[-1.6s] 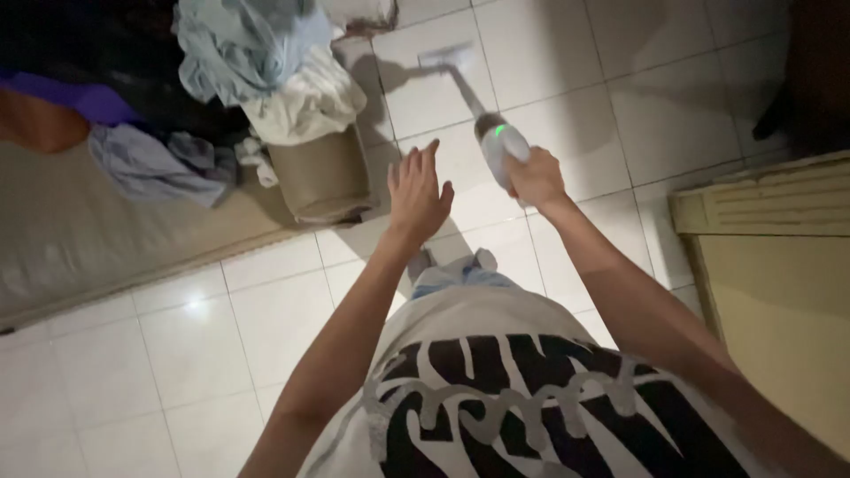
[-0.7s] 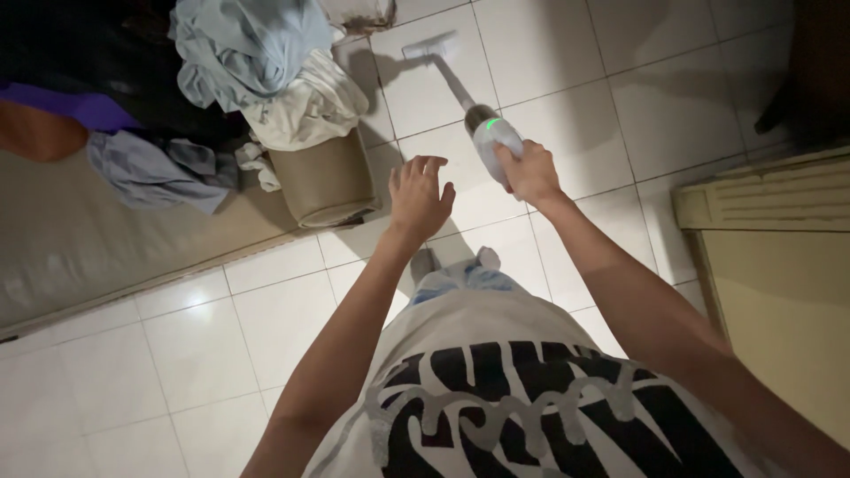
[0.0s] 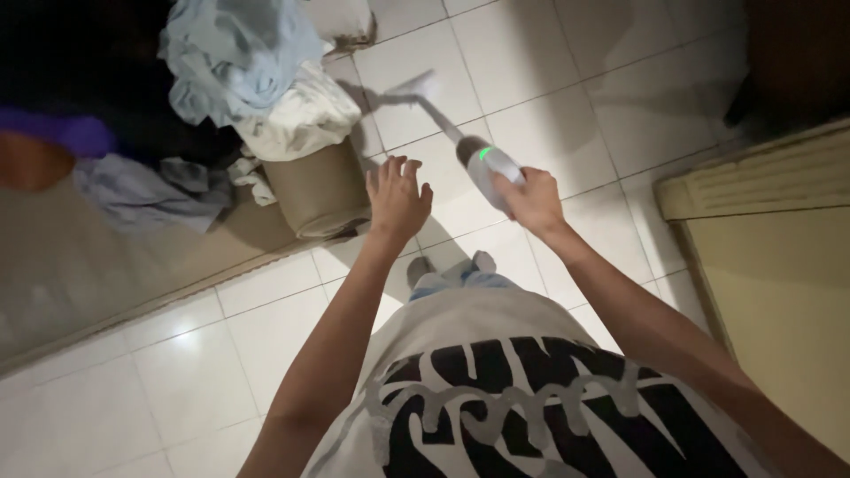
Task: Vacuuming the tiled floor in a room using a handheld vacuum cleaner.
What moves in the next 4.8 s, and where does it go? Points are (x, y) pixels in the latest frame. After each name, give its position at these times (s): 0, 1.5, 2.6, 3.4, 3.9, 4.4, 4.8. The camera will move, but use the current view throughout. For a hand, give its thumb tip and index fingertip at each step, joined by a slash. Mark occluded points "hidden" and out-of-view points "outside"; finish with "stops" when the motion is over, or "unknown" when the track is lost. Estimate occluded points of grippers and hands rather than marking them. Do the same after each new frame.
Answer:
white stick vacuum cleaner: (479, 158) (491, 259) (510, 344) (462, 327) (494, 222) (515, 231) (555, 133)
left hand: (426, 188)/(417, 164) (435, 259)/(450, 229) (440, 285)/(446, 244) (410, 247)/(419, 205) (406, 247)/(413, 210) (445, 216)/(451, 182) (486, 174)/(487, 139)
right hand: (495, 175)/(508, 193) (507, 266)/(521, 290) (530, 354)/(542, 368) (469, 349)/(481, 357) (495, 249)/(502, 258) (528, 257)/(530, 264) (570, 145)/(569, 169)

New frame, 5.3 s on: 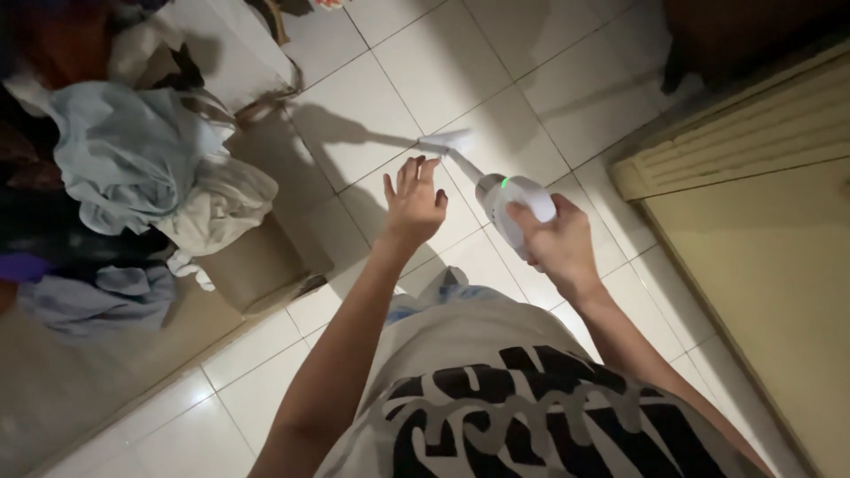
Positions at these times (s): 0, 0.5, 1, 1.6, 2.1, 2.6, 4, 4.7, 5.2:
white stick vacuum cleaner: (498, 194) (464, 110) (444, 136) (441, 98) (445, 121) (486, 177) (517, 249) (462, 301) (467, 255)
left hand: (442, 195)/(433, 160) (424, 182)/(420, 149) (399, 141)/(403, 109) (388, 134)/(394, 104) (396, 143)/(403, 113) (415, 162)/(420, 134) (468, 217)/(476, 189) (406, 241)/(417, 214) (385, 267)/(399, 244)
right hand: (510, 199)/(524, 206) (475, 114)/(481, 150) (454, 139)/(473, 164) (448, 108)/(458, 141) (456, 136)/(472, 148) (496, 203)/(515, 215) (535, 271)/(543, 273) (483, 318)/(495, 326) (464, 276)/(480, 288)

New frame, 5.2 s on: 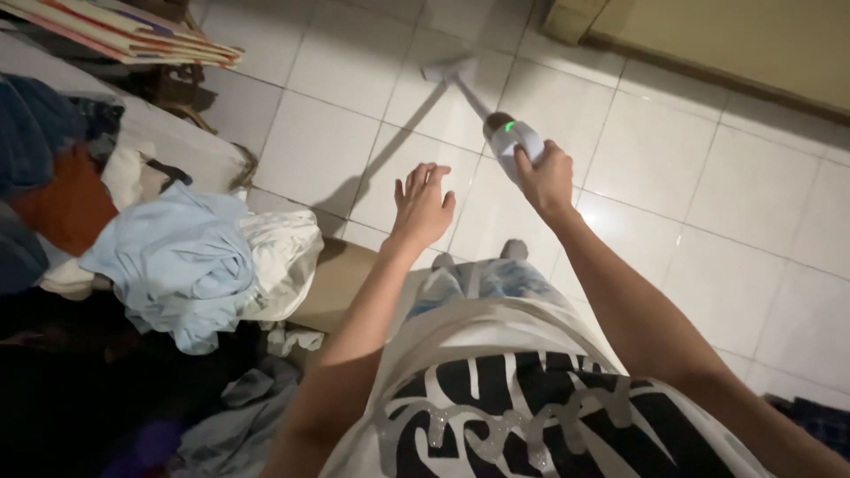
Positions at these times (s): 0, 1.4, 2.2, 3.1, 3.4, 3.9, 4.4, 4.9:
white stick vacuum cleaner: (506, 134) (562, 201) (588, 103) (588, 31) (577, 51) (592, 97) (574, 131) (574, 196)
left hand: (450, 196)/(446, 171) (468, 183)/(462, 150) (489, 108)/(481, 77) (515, 71)/(505, 45) (511, 86)/(500, 58) (513, 122)/(507, 92) (517, 167)/(518, 136) (485, 202)/(492, 171)
right hand: (518, 150)/(536, 154) (590, 211)/(604, 221) (617, 106)/(617, 108) (610, 9)/(605, 34) (599, 41)/(602, 64) (623, 87)/(642, 93) (592, 136)/(610, 148) (605, 194)/(627, 201)

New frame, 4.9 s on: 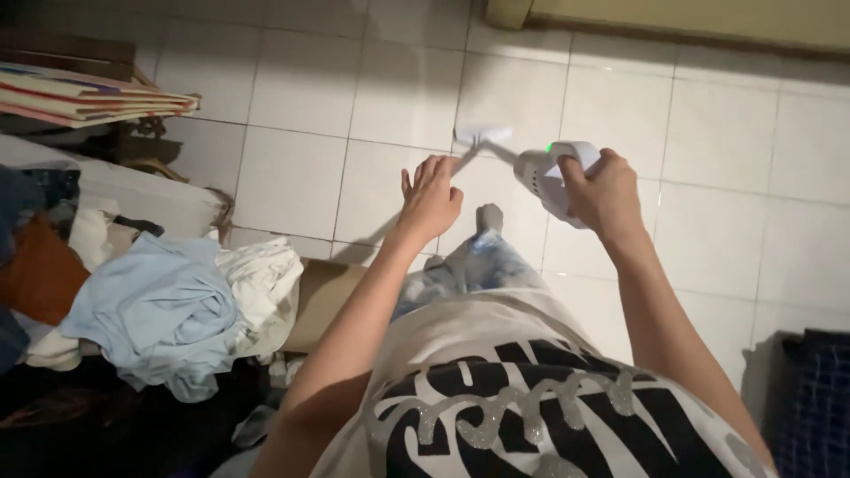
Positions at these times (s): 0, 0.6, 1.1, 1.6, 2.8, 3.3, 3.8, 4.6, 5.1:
white stick vacuum cleaner: (537, 167) (531, 113) (582, 205) (583, 138) (637, 172) (650, 157) (693, 186) (651, 107) (666, 84)
left hand: (453, 191)/(454, 159) (453, 188)/(450, 157) (491, 184)/(493, 156) (502, 187)/(508, 160) (538, 190)/(548, 166) (552, 195)/(558, 170) (589, 196)/(594, 166) (604, 135)/(611, 111) (597, 87)/(607, 64)
right hand: (564, 158)/(588, 162) (543, 119)/(562, 133) (616, 206)/(626, 221) (602, 153)/(609, 170) (667, 176)/(680, 192) (674, 156)/(679, 173) (736, 175)/(737, 193) (658, 124)/(666, 140) (697, 92)/(704, 111)

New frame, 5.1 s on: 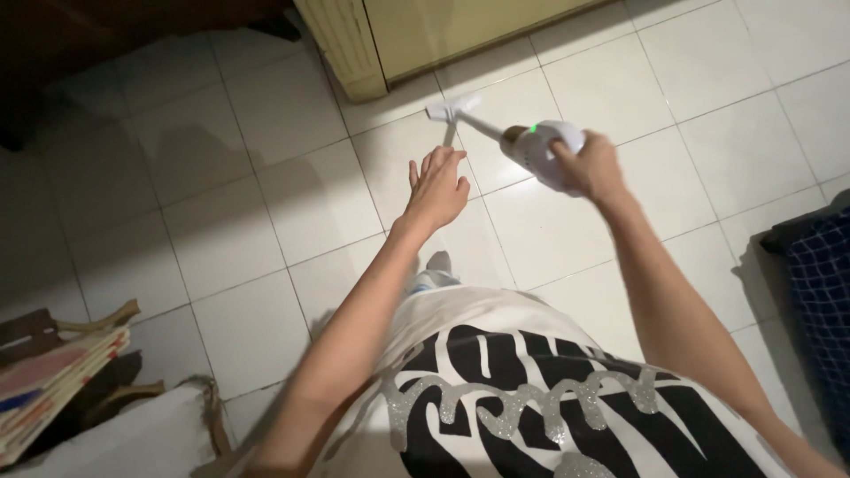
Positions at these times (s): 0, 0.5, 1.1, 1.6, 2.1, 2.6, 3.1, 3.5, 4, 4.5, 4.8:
white stick vacuum cleaner: (523, 143) (528, 149) (599, 207) (580, 174) (654, 234) (619, 201) (611, 195) (642, 165) (698, 169) (631, 128) (710, 161)
left hand: (463, 182)/(462, 155) (463, 180)/(463, 153) (526, 207)/(522, 183) (530, 239)/(519, 215) (520, 244)/(512, 219) (472, 252)/(466, 229) (484, 241)/(481, 219) (525, 214)/(520, 195) (565, 206)/(557, 189) (582, 204)/(570, 185) (602, 195)/(589, 173)
right hand: (552, 144)/(568, 149) (551, 158)/(569, 163) (617, 193)/(637, 208) (605, 182)/(617, 184) (692, 230)/(701, 238) (658, 198)/(672, 206) (641, 196)/(651, 203) (683, 150)/(692, 163) (737, 138)/(755, 153) (655, 133)/(667, 141) (746, 155)/(762, 165)

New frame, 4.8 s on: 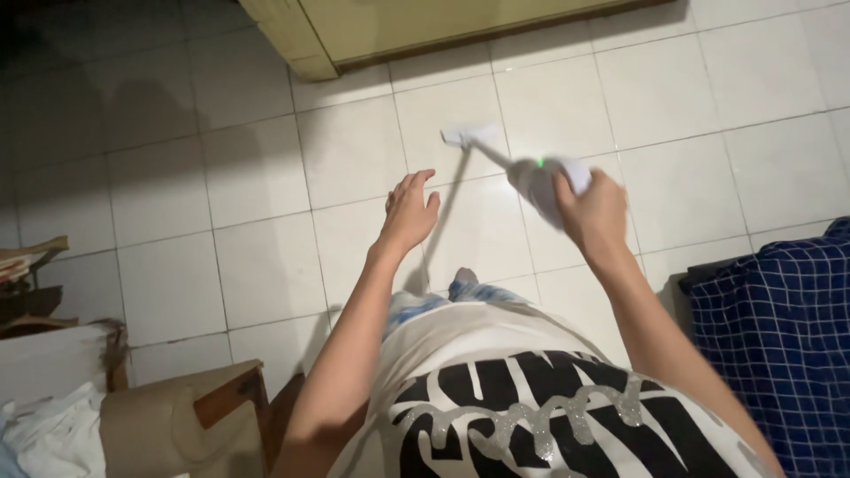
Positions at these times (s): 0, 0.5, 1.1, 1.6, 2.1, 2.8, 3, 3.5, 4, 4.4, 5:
white stick vacuum cleaner: (530, 177) (548, 163) (563, 198) (538, 130) (545, 203) (593, 133) (634, 160) (628, 119) (711, 190) (658, 118) (699, 205)
left hand: (435, 194)/(432, 172) (448, 200)/(449, 181) (465, 188)/(468, 164) (465, 200)/(470, 176) (466, 194)/(473, 172) (510, 173)/(512, 154) (537, 163)/(540, 148) (558, 177)/(557, 164) (589, 180)/(589, 167) (596, 180)/(596, 165) (593, 149)/(596, 135)
right hand: (556, 175)/(579, 188) (565, 169)/(579, 184) (616, 169)/(601, 206) (558, 137)/(560, 152) (583, 213)/(590, 225) (619, 143)/(631, 158) (669, 159)/(674, 184) (650, 129)/(663, 137) (749, 184)/(763, 200) (679, 130)/(692, 139) (746, 213)/(753, 227)

